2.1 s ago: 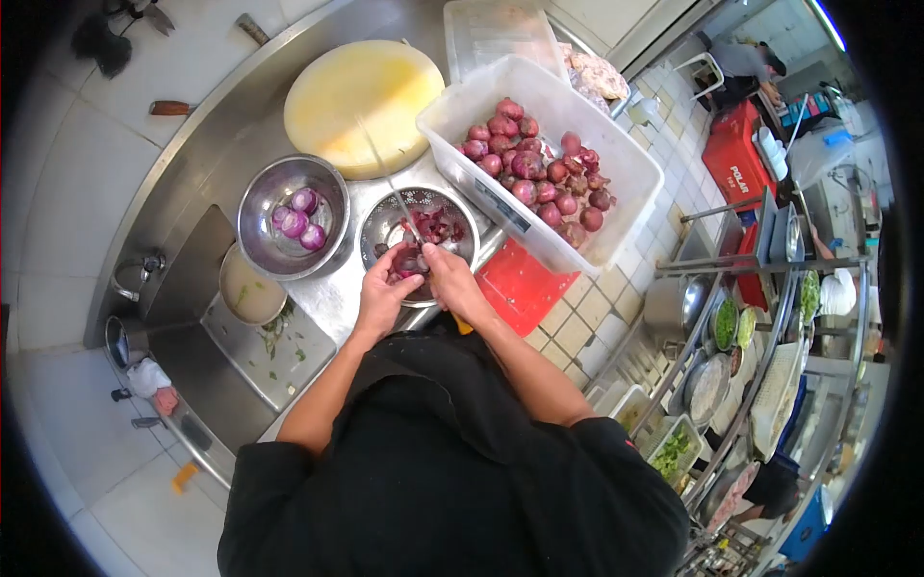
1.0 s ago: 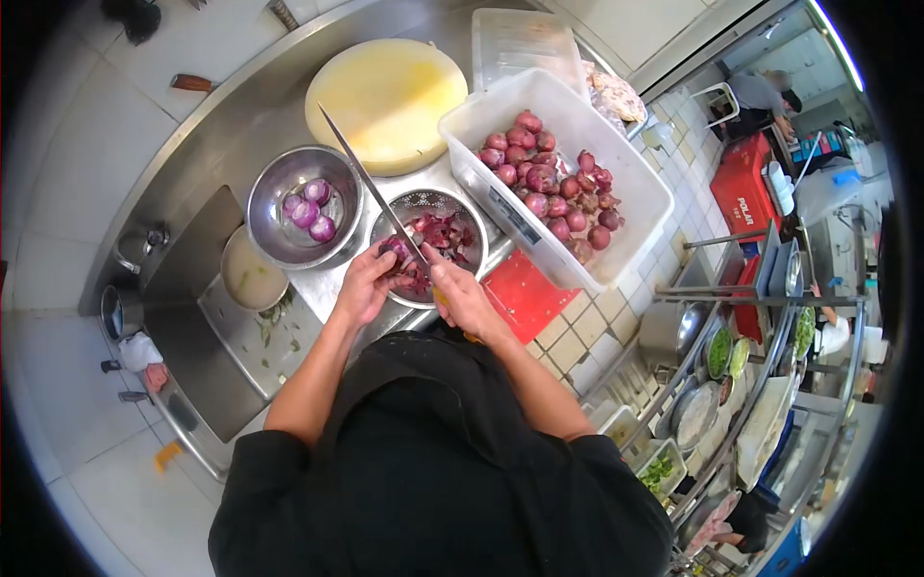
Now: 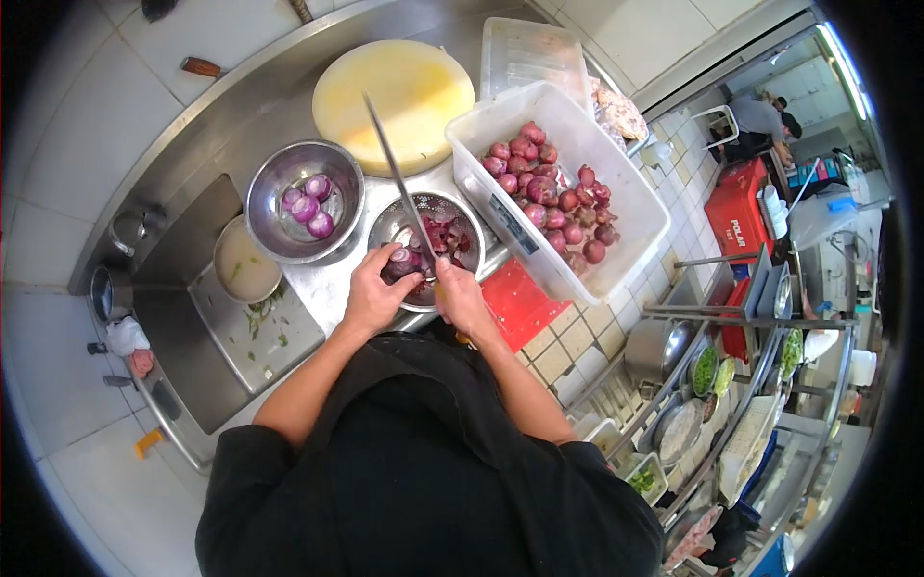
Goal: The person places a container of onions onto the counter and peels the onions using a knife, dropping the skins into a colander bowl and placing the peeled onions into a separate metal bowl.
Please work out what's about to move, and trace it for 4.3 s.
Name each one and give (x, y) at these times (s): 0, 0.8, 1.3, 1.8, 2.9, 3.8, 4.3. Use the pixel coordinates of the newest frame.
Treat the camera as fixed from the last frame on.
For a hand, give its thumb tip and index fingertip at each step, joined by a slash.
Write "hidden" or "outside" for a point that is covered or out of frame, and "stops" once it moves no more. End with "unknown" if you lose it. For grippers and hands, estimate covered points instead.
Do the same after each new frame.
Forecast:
long knife with yellow handle: (407, 205) (391, 219) (381, 228) hidden (404, 212) (364, 247) (412, 212)
left hand: (416, 281)/(404, 248) (394, 268)/(398, 242) (405, 286)/(400, 250) (390, 272)/(394, 245) (395, 281)/(399, 251) (394, 273)/(394, 245) (394, 283)/(397, 246)
right hand: (442, 257)/(434, 285) (437, 261)/(442, 243) (426, 272)/(420, 272) (431, 270)/(428, 263) (442, 256)/(437, 285) (418, 287)/(419, 260) (443, 260)/(435, 286)

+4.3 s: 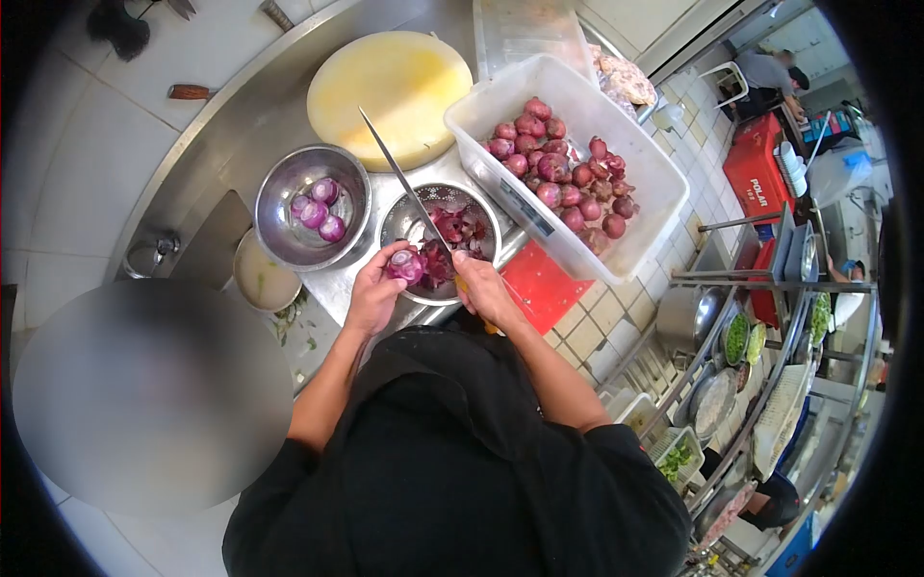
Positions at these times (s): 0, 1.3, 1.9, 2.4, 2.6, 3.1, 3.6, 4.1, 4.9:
long knife with yellow handle: (419, 206) (642, 196) (596, 217) (371, 243) (385, 257) (388, 261) (398, 250) (400, 254) (422, 225)
red onion: hidden (541, 163) (546, 153) (395, 253) (389, 256) (407, 281) (397, 256) (402, 255) (415, 259)
left hand: (407, 282)/(407, 243) (549, 168)/(551, 144) (545, 159)/(549, 134) (416, 259)/(408, 231) (406, 264)/(401, 240) (416, 287)/(416, 264) (418, 269)/(406, 238) (418, 271)/(405, 238) (433, 275)/(412, 242)
right hand: (455, 253)/(451, 279) (614, 289)/(617, 262) (579, 270)/(594, 236) (434, 282)/(447, 252) (435, 291)/(447, 266) (449, 293)/(460, 275) (454, 292)/(458, 277) (457, 298)/(461, 284) (440, 256)/(435, 269)

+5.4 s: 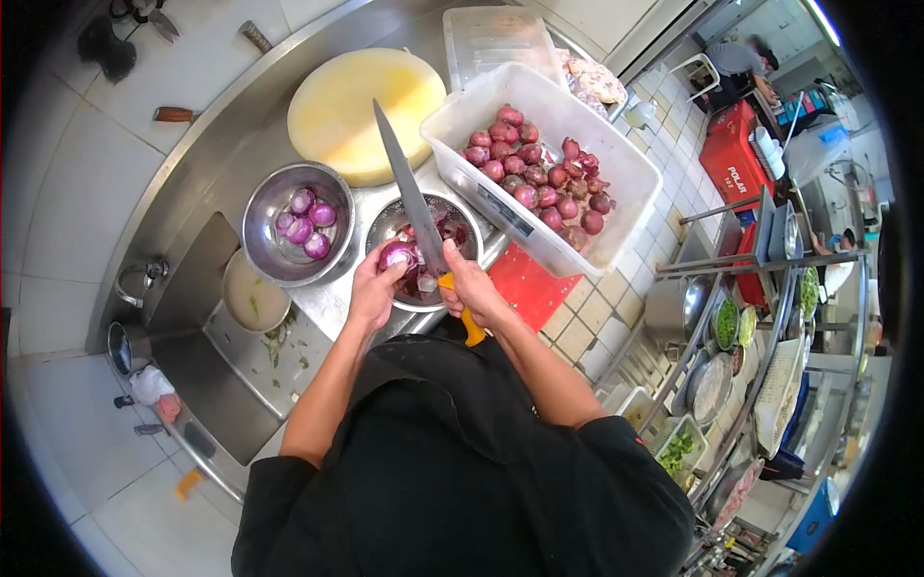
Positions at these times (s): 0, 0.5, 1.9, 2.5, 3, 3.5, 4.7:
long knife with yellow handle: (417, 213) (410, 226) (429, 206) (472, 211) (575, 200) (652, 221) (619, 188)
red onion: (397, 260) (380, 257) (386, 252) (322, 218) hidden hidden hidden
peeled red onion: hidden hidden hidden hidden hidden (350, 166) (303, 120)
left hand: (401, 265)/(399, 239) (374, 263)/(386, 235) (373, 256)/(396, 233) (338, 216)/(330, 201) (423, 254)/(444, 229) (361, 170)/(357, 157) (288, 141)/(284, 135)
right hand: (453, 239)/(449, 283) (446, 254)/(437, 273) (465, 254)/(460, 291) (505, 265)/(491, 289) (601, 279)/(574, 274) (650, 273)/(620, 263) (628, 238)/(611, 245)

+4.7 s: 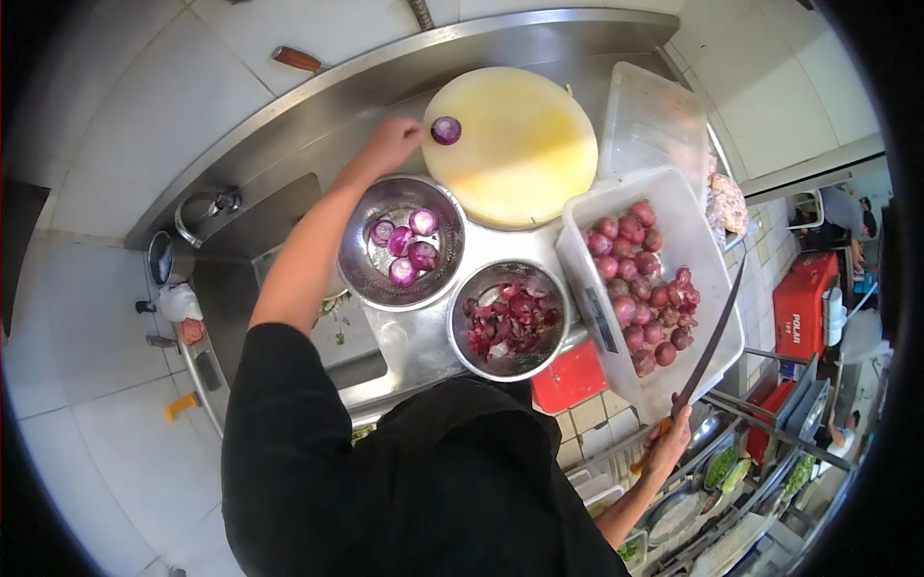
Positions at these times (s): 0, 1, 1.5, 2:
peeled red onion: (384, 234) (407, 201) (397, 238) (379, 218)
left hand: (420, 145)/(417, 135) (385, 190)/(415, 191) (397, 254)/(409, 221) (383, 232)/(378, 201)

